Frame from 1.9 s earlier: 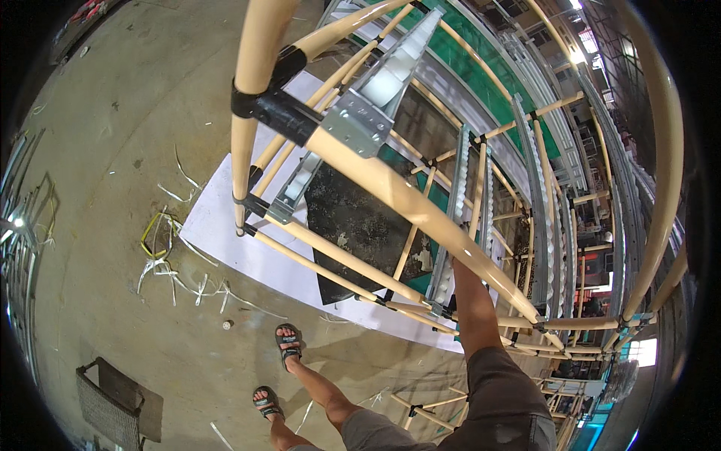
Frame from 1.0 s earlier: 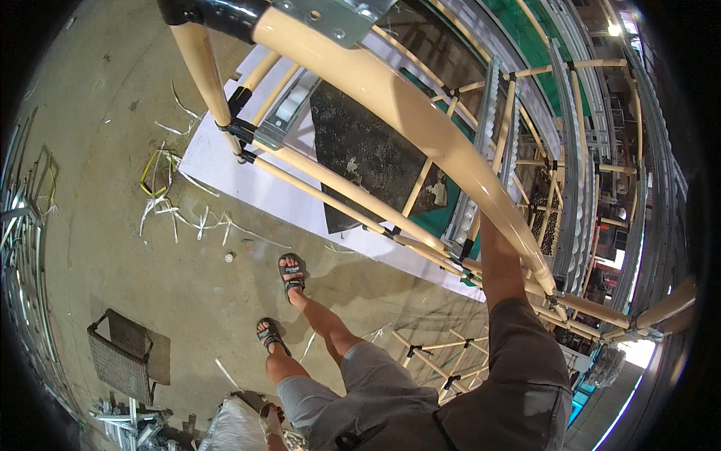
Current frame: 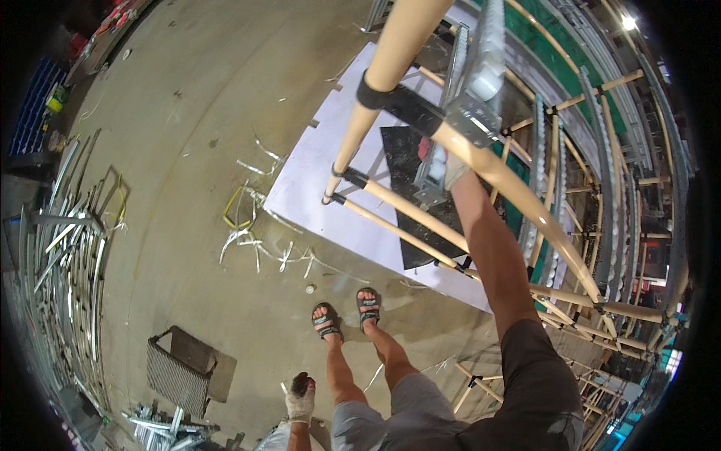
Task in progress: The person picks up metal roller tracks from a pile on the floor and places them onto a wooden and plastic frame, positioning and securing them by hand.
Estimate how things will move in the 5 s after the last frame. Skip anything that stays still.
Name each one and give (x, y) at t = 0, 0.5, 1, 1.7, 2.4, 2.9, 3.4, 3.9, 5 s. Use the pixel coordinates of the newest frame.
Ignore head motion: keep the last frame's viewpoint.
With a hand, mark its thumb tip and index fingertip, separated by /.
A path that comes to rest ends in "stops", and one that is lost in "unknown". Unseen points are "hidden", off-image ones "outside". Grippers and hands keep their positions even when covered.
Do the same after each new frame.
metal roller track with white rollers: (444, 124) (499, 202) (452, 277) (386, 344) (404, 192) (416, 156) (421, 141) (414, 138) hidden
left hand: (312, 381)/(306, 373) (368, 321)/(370, 279) (413, 189)/(432, 181) (266, 400)/(256, 393) (428, 283)/(382, 244) (423, 223)/(406, 216) (422, 197)/(406, 202) (401, 194)/(382, 200) (275, 349)/(285, 359)
right hand: (435, 130)/(429, 133) (474, 329)/(473, 320) outside/(469, 449) (478, 321)/(494, 293) (443, 159)/(447, 158) (443, 105)/(442, 108) (434, 78)/(432, 82) (432, 78)/(427, 83) (474, 357)/(487, 344)

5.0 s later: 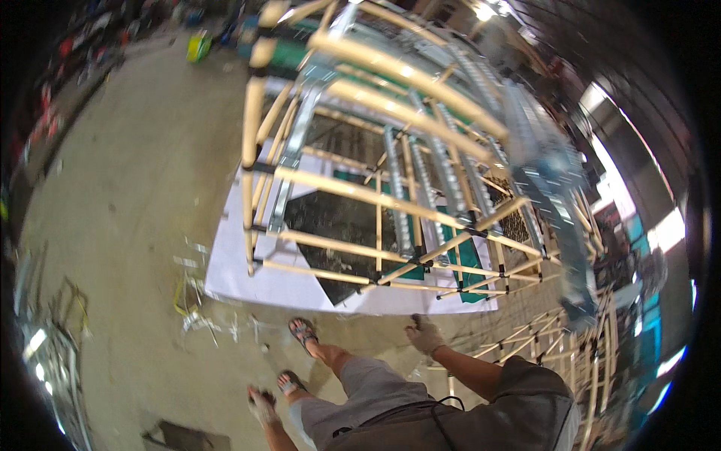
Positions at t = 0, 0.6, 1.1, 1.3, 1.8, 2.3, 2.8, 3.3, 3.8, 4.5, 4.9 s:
metal roller track with white rollers: (566, 231) (566, 231) (557, 184) (572, 209) (402, 359) (337, 394) (321, 359) (327, 262) (323, 207) (308, 204) (304, 192)
left hand: (247, 386)/(258, 393) (259, 297)/(264, 284) (508, 310)/(492, 261) (455, 348)/(413, 298) (234, 372)/(266, 336) (198, 418)/(193, 413) outside/(240, 450) (306, 342)/(297, 338) (288, 266)/(286, 267) (282, 262)/(280, 264) (282, 343)/(277, 345)
right hand: (407, 328)/(414, 315) (563, 214)/(531, 202) (549, 177)/(534, 167) (591, 209)/(572, 189) (483, 341)/(473, 339) (384, 363)/(376, 371) (319, 330)/(317, 333) (308, 260)/(308, 264) (302, 199)/(302, 199) (287, 201)/(289, 204) (308, 272)/(311, 257)

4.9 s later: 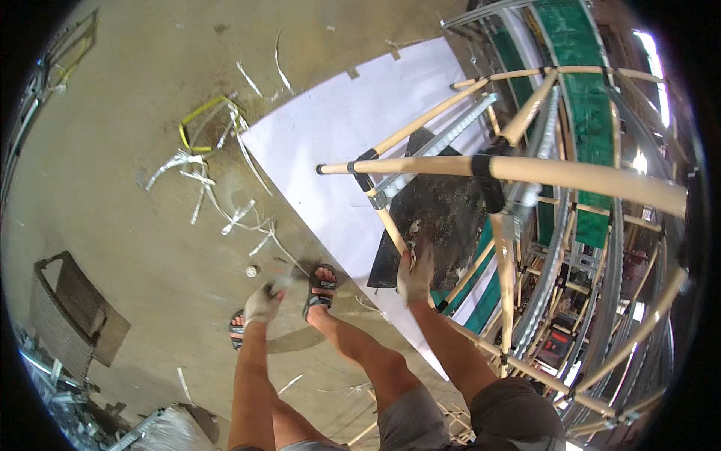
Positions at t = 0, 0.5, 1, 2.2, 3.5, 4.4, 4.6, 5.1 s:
metal roller track with white rollers: hidden hidden hidden hidden hidden outside (355, 409) (463, 305)
left hand: (283, 293)/(272, 285) (158, 358)/(161, 361) unknown
right hand: (406, 252)/(424, 237) (426, 392)/(427, 388) unknown

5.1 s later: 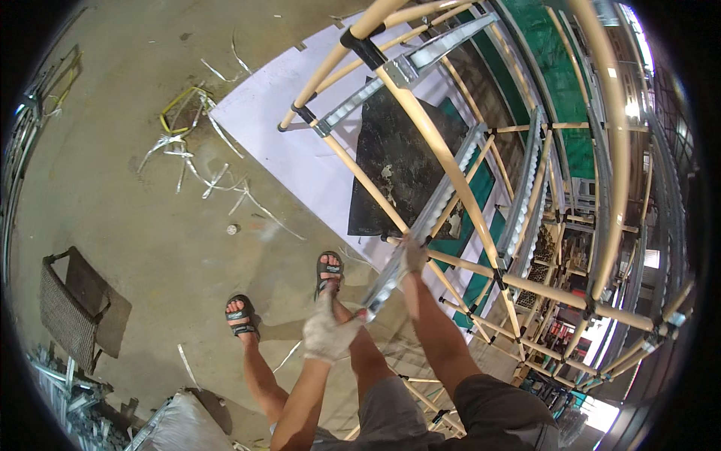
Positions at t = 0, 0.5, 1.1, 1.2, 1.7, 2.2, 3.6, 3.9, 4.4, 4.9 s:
metal roller track with white rollers: (428, 220) (447, 184) (440, 188) (437, 186) (438, 186) (439, 178) (439, 178) hidden hidden hidden
left hand: (357, 317)/(326, 287) (292, 365)/(276, 357) (304, 362)/(292, 355) (301, 364)/(290, 358) (300, 369)/(289, 363) (296, 354)/(291, 345) unknown
right hand: (405, 236)/(407, 237) (440, 178)/(450, 182) (436, 179)/(447, 183) (433, 181)/(444, 184) (433, 182)/(446, 186) (381, 236)/(402, 223) unknown

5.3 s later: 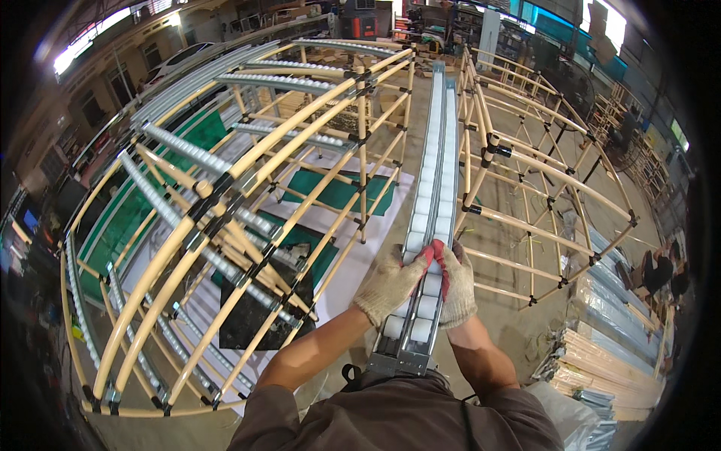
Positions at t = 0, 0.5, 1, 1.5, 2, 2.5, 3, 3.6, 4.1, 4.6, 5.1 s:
metal roller track with white rollers: (427, 186) (406, 156) (361, 141) (370, 119) (340, 105) (318, 122) (318, 122) (317, 124) (311, 127) (316, 144) (299, 137)
metal roller track with white rollers: (447, 186) (421, 149) (373, 139) (379, 118) (356, 92) (352, 87) (351, 94) (347, 94) (348, 93) (349, 93) (354, 92)
left hand: (429, 253)/(422, 258) (422, 186)/(418, 197) (375, 155)/(382, 161) (386, 135)/(382, 143) (367, 119)/(362, 122) (355, 126)/(345, 136) (352, 125)/(348, 133) (345, 121)/(342, 130) (337, 125)/(334, 135) (334, 131)/(322, 146) (332, 133)/(317, 146)
right hand: (437, 243)/(435, 235) (425, 177)/(423, 181) (382, 147)/(387, 155) (387, 132)/(385, 135) (377, 104)/(371, 109) (365, 91)/(360, 98) (369, 100)/(364, 105) (369, 102)/(368, 106) (370, 102)/(367, 107) (375, 106)/(372, 105) (378, 102)/(372, 96)

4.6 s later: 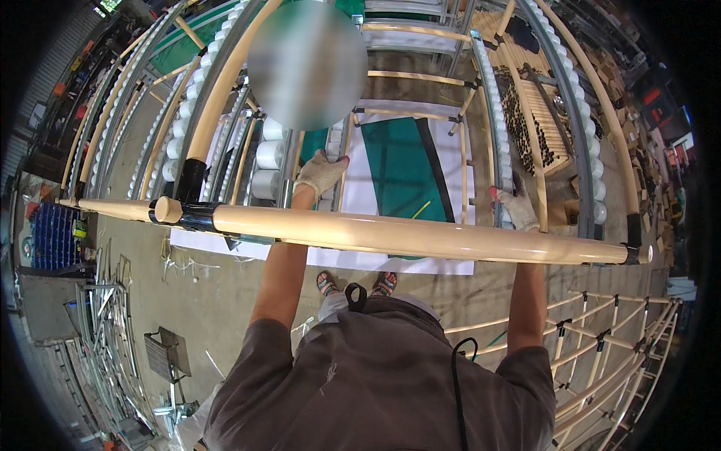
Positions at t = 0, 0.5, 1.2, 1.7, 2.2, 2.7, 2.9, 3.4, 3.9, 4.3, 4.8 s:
metal roller track with white rollers: (336, 141) (327, 112) (334, 115) (275, 110) (275, 110) hidden hidden hidden hidden hidden hidden
left hand: (345, 160)/(321, 157) (332, 162)/(306, 154) (339, 176)/(307, 150) (280, 287)/(277, 284) (235, 331)/(237, 338) (188, 335)/(193, 333) (217, 364)/(222, 363) (191, 347)/(197, 347) (143, 379)/(149, 379) (172, 377)/(173, 373) (166, 427)/(173, 427)
right hand: (497, 192)/(507, 180) (495, 198)/(515, 175) (512, 213)/(538, 190) (400, 276)/(406, 268) (374, 285)/(383, 279) (246, 243)/(253, 241) (213, 250)/(220, 245) (144, 260)/(146, 260) (134, 293)/(136, 292) (122, 339)/(124, 337) (152, 398)/(154, 396)

